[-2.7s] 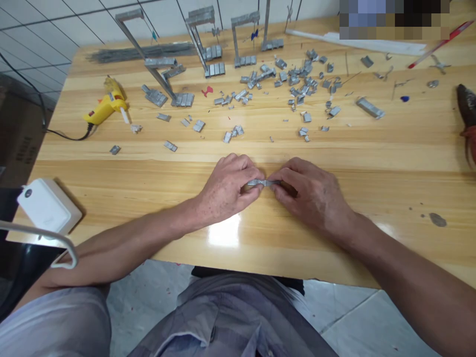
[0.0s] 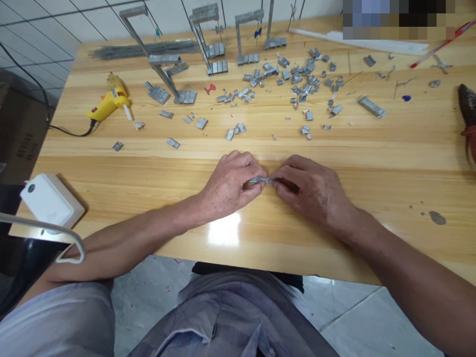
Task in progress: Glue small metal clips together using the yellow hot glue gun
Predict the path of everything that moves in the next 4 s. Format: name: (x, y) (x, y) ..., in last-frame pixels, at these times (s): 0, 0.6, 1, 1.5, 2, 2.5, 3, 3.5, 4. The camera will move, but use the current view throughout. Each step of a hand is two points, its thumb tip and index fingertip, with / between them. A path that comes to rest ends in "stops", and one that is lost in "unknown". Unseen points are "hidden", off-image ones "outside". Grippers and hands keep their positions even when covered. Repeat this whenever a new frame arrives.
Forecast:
left hand: (260, 180)/(263, 182) (259, 181)/(263, 182) (260, 181)/(263, 181) (262, 183)/(270, 180) (263, 188)/(270, 181) (262, 187)/(267, 183) (266, 182)/(267, 179) stops

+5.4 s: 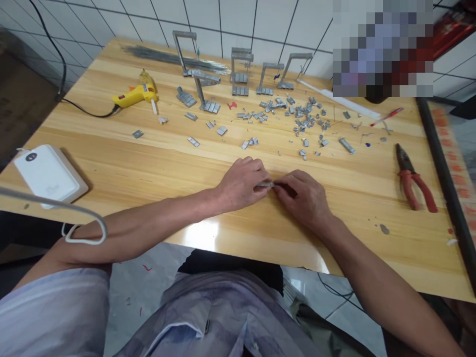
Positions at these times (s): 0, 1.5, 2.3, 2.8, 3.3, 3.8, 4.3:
flat strip of metal clips: (265, 183) (269, 182) (261, 185) (259, 193) (261, 188) (261, 179) (263, 178)
short metal clip piece: (273, 184) (276, 185) (269, 187) (268, 195) (271, 190) (272, 180) (272, 180)
left hand: (267, 184)/(266, 182) (268, 174)/(266, 181) (259, 186)/(262, 185) (263, 194)/(264, 193) (264, 189)/(264, 189) (265, 180)/(266, 176) (258, 179)/(267, 176)
right hand: (278, 184)/(274, 184) (283, 181)/(278, 186) (276, 188)/(274, 188) (275, 195)/(274, 195) (273, 190)/(273, 190) (282, 186)/(278, 181) (283, 186)/(279, 181)

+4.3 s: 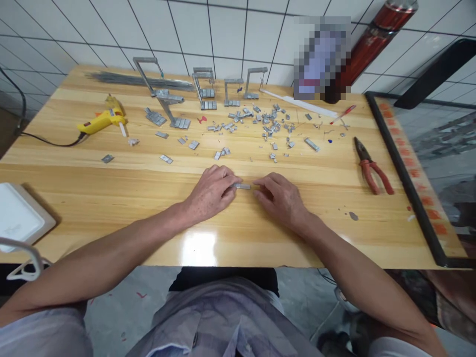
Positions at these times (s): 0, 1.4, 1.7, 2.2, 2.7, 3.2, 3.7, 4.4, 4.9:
flat strip of metal clips: (239, 185) (235, 185) (237, 186) (237, 186) (237, 186) (245, 193) (240, 193) (277, 174) (281, 172)
short metal clip piece: (247, 186) (246, 187) (247, 187) (247, 188) (247, 189) (255, 194) (297, 177) stops
small grey metal clip: (291, 145) (291, 145) (291, 145) (291, 145) (292, 149) (270, 161) (242, 179) (233, 178) (239, 184)
left hand: (233, 187)/(242, 182) (237, 187)/(241, 181) (237, 188)/(241, 183) (236, 187)/(240, 185) (235, 187)/(240, 185) (242, 192)/(242, 191) (235, 181)/(239, 181) (230, 182)/(232, 175) (237, 185)/(238, 182)
right hand: (257, 190)/(254, 186) (259, 187)/(255, 185) (261, 186)/(255, 185) (303, 148)/(301, 146) (295, 149)/(297, 151) (272, 163)/(276, 169) (247, 183)/(251, 186) (283, 178)/(282, 180) (261, 185)/(259, 179)

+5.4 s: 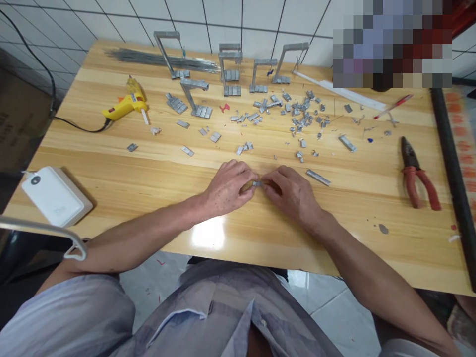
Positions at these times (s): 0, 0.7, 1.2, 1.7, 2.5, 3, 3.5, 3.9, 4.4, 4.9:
small grey metal clip: (257, 183) (269, 174) (265, 176) (265, 178) (281, 172) (279, 173) stops
left hand: (251, 185)/(256, 181) (257, 186)/(259, 179) (262, 180)/(262, 179) (265, 182)/(262, 187) (261, 187)/(260, 188) (259, 186)/(256, 187) (256, 176)/(257, 175) (250, 180)/(255, 176) (254, 177)/(251, 180) (259, 184)/(255, 186)
right hand: (266, 184)/(262, 181) (276, 177)/(274, 177) (274, 178)/(271, 179) (270, 182)/(268, 179) (286, 173)/(283, 172) (285, 174)/(281, 174) (283, 175)/(281, 174) (289, 169)/(285, 172) (284, 172)/(280, 174) (283, 173)/(279, 175)

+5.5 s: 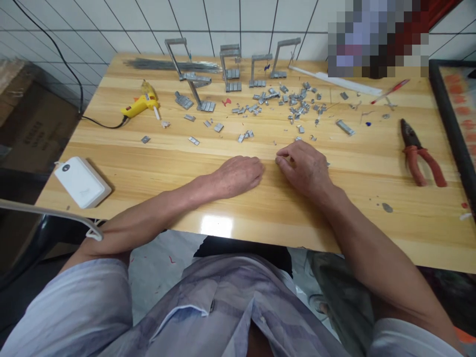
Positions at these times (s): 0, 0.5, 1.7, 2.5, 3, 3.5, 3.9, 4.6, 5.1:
left hand: (259, 171)/(255, 175) (282, 178)/(277, 182) (241, 161)/(243, 163) (236, 164)/(241, 164) (242, 162)/(239, 169) (238, 165)/(238, 171) stops
right hand: (282, 155)/(278, 158) (289, 150)/(284, 152) (286, 152)/(282, 156) (285, 154)/(281, 157) stops

